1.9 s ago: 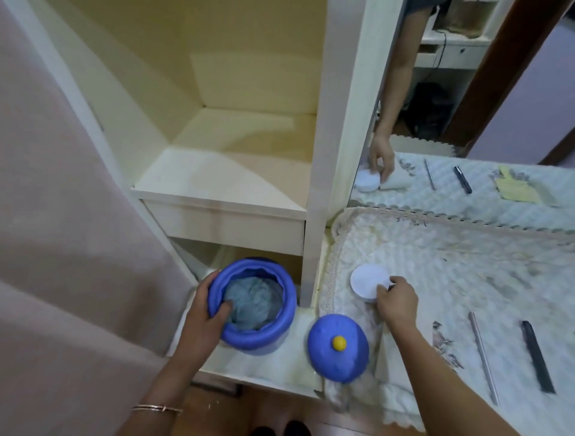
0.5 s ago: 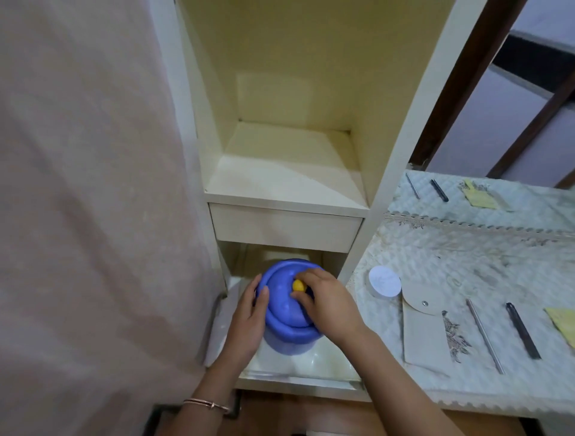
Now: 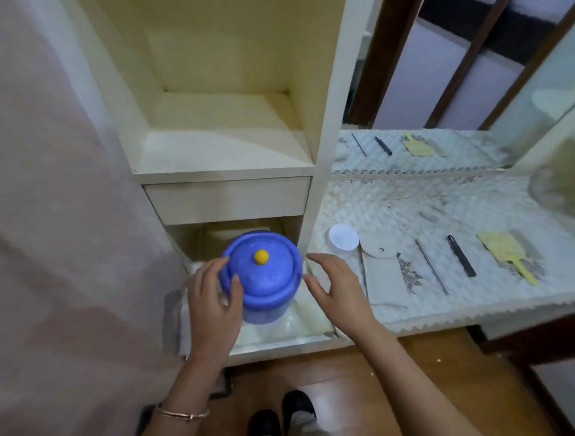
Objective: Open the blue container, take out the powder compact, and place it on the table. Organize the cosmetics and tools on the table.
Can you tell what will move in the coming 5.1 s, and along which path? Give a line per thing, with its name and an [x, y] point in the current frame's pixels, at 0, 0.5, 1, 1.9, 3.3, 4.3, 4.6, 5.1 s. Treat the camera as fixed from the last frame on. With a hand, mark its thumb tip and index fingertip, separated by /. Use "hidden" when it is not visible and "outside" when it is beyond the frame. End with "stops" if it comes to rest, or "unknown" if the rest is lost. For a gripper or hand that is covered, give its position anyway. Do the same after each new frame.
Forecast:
black makeup pen: [462, 256] [462, 256] [462, 256] [462, 256] [489, 253] stops
slim silver pencil with pink tip: [432, 267] [432, 267] [432, 267] [432, 267] [432, 267] [437, 248] [473, 254] [496, 255]
left hand: [236, 274]/[229, 259] [344, 403]/[349, 399] [407, 419]/[407, 423] [480, 261]/[468, 259] [476, 245]/[470, 246] [445, 255]/[444, 258] [457, 221]/[461, 221] [442, 193]/[450, 193]
right hand: [303, 274]/[305, 255] outside outside [495, 259]/[484, 255] [489, 248]/[487, 250] [437, 251]/[439, 257] [459, 243]/[467, 243] [482, 241]/[488, 242]

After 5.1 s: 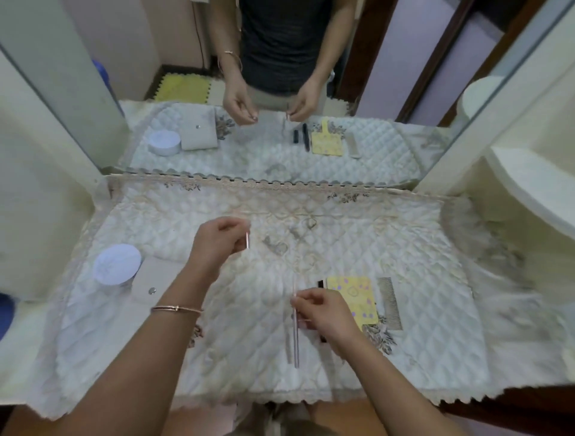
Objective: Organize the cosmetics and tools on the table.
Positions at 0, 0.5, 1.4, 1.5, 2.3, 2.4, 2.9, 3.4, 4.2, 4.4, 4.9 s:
small silver pencil cap: [247, 240] [276, 319] [289, 314] stops
cream brush pouch with snap: [153, 292] [153, 292] [153, 292] [153, 292] [137, 322] [132, 323] [140, 315] [145, 326] [151, 328] [138, 327] [139, 325]
wide-headed silver makeup brush: hidden hidden hidden hidden hidden hidden hidden hidden [148, 274] [148, 246] [130, 335]
round-headed silver makeup brush: hidden hidden hidden hidden hidden hidden hidden hidden [156, 279] [160, 249] [153, 334]
left hand: [247, 223]/[250, 227] [277, 301]/[276, 300] [292, 303]/[290, 299] [291, 300]/[286, 294] [158, 311]/[138, 280] [158, 312]/[141, 277] [153, 322]/[155, 299] [156, 328]/[165, 301] [154, 332]/[164, 303] [144, 328]/[149, 304] [143, 327]/[148, 305]
right hand: [290, 299]/[291, 304] [287, 298]/[292, 294] [311, 307]/[315, 291] [314, 303]/[317, 288] [143, 302]/[155, 273] [142, 292]/[156, 281] [213, 227]/[223, 213] [177, 281]/[176, 272] [219, 233]/[221, 239] [257, 205]/[258, 209] [219, 255]/[224, 239]

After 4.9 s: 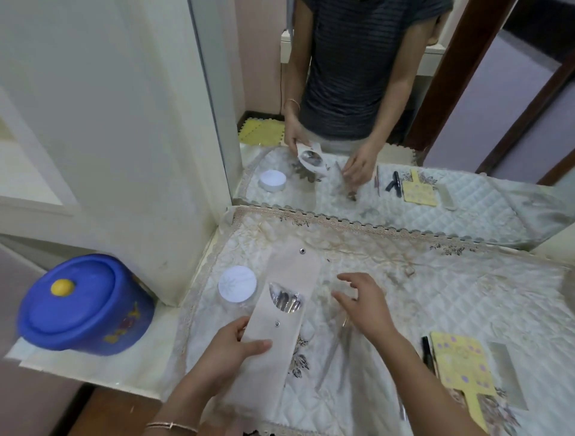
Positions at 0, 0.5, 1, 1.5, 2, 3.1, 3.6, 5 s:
round white powder compact: [237, 284] [237, 284] [237, 284] [237, 284] [237, 284] [237, 284] [237, 285] [272, 318]
cream brush pouch with snap: [270, 346] [282, 355] [274, 343] [290, 351] [290, 354] [314, 369] stops
thin silver makeup brush: hidden [308, 313] [358, 354] [354, 345] stops
left hand: [273, 349]/[269, 328] [285, 361]/[285, 335] [274, 340]/[274, 326] [296, 347]/[295, 333] [295, 323]/[298, 328] [245, 305]/[220, 287] [247, 301]/[229, 273] [257, 295]/[285, 311]
right hand: [334, 290]/[337, 276] [306, 314]/[311, 311] [369, 307]/[374, 299] [320, 283]/[317, 282] [299, 339]/[298, 332] [258, 294]/[262, 270] [228, 294]/[238, 270] [266, 340]/[269, 287]

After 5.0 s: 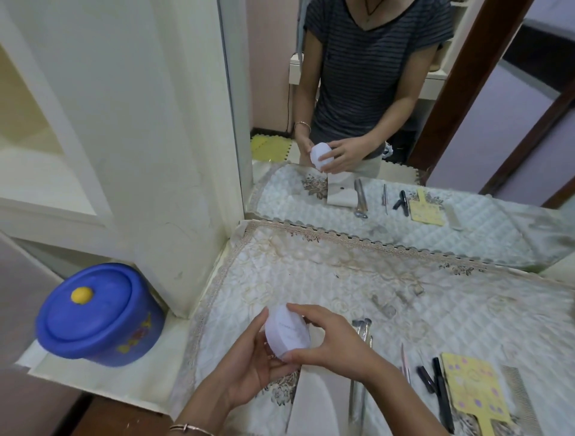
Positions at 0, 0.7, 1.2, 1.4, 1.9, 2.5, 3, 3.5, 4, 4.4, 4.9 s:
round white powder compact: [286, 333] [279, 347] [277, 349] [277, 349] [274, 346] [273, 343] stops
cream brush pouch with snap: [322, 396] [322, 396] [322, 396] [322, 396] [323, 383] [312, 362] stops
wide-headed silver makeup brush: [354, 373] [354, 373] [354, 373] [354, 373] [354, 373] [354, 373] [354, 373] [353, 365] [378, 347] stops
round-headed silver makeup brush: [364, 370] [364, 370] [364, 370] [364, 370] [364, 370] [364, 370] [364, 370] [362, 358] [362, 354] [389, 364] [451, 356]
thin silver makeup brush: [365, 363] [365, 363] [365, 363] [365, 363] [365, 363] [365, 363] [366, 362] [366, 375] [390, 367] [405, 364] [416, 370]
left hand: [272, 309]/[297, 326] [259, 331]/[271, 336] [288, 370]/[267, 325] [287, 370]/[268, 325] [289, 366]/[265, 319] [284, 368]/[265, 322] [334, 393]/[327, 325] [341, 411]/[338, 366] [351, 390]/[345, 368] [351, 398]/[345, 376] [353, 388]/[348, 365]
right hand: [280, 355]/[283, 301] [287, 280]/[304, 304] [283, 292]/[280, 300] [285, 291]/[280, 294] [315, 348]/[331, 326] [292, 371]/[313, 321] [353, 363]/[363, 350] [351, 373]/[355, 357] [373, 348]/[375, 334] [360, 344]/[366, 333] [374, 349]/[378, 336]

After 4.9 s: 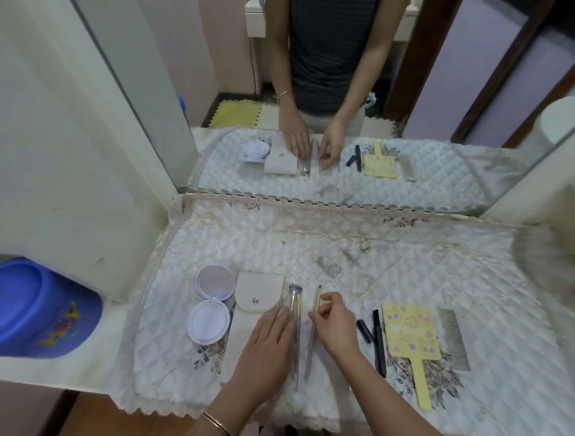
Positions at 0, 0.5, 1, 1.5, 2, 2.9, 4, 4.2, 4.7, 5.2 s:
black makeup pen: [379, 343] [379, 343] [379, 343] [379, 343] [379, 343] [340, 337] hidden hidden [351, 330] [351, 330]
short black pen cap: [365, 331] [365, 331] [365, 331] [365, 331] [352, 327] [330, 320] hidden hidden [330, 324] [330, 324]
slim silver pencil with pink tip: [341, 335] [341, 335] [341, 335] [333, 342] [325, 340] [329, 351] hidden hidden [323, 332] [323, 332]
small silver pencil cap: hidden hidden hidden [328, 325] [318, 321] hidden hidden hidden [316, 324] [316, 324]
thin silver makeup brush: [313, 331] [309, 333] [313, 309] stops
yellow hand mirror: [411, 334] [411, 334] [411, 334] [411, 334] [411, 334] [411, 334] [370, 326] stops
pale fine-toothed comb: [454, 339] [454, 339] [454, 339] [454, 339] [454, 339] [454, 339] [454, 339] [454, 339] [421, 340] [409, 337]
left hand: [292, 348]/[291, 327] [298, 331]/[293, 330] [300, 348]/[294, 326] [309, 360]/[306, 329] [315, 352]/[316, 326] [323, 347]/[325, 331] [344, 358]/[337, 329] [344, 359]/[334, 329] [402, 377]/[377, 318] [344, 346]/[324, 332]
right hand: [313, 309]/[318, 296] [311, 321]/[309, 302] [334, 332]/[332, 316] [331, 330]/[330, 319] [342, 326]/[340, 312] [331, 324]/[330, 310] [363, 353]/[364, 345] [373, 338]/[367, 320] [422, 332]/[406, 321] [366, 350]/[369, 341]

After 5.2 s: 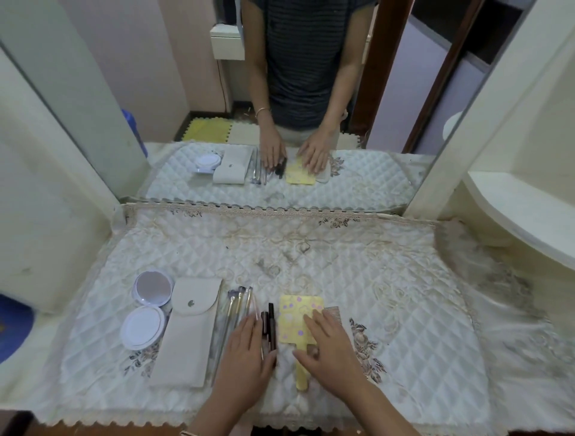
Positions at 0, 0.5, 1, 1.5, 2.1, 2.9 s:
left hand: [273, 341]/[260, 331] [263, 367]/[259, 336] [266, 353]/[265, 326] [259, 355]/[266, 325] [246, 339]/[242, 333] [213, 342]/[210, 330]
right hand: [292, 343]/[302, 336] [270, 373]/[274, 346] [281, 355]/[288, 329] [306, 346]/[311, 337] [312, 340]/[318, 326] [282, 347]/[295, 315]

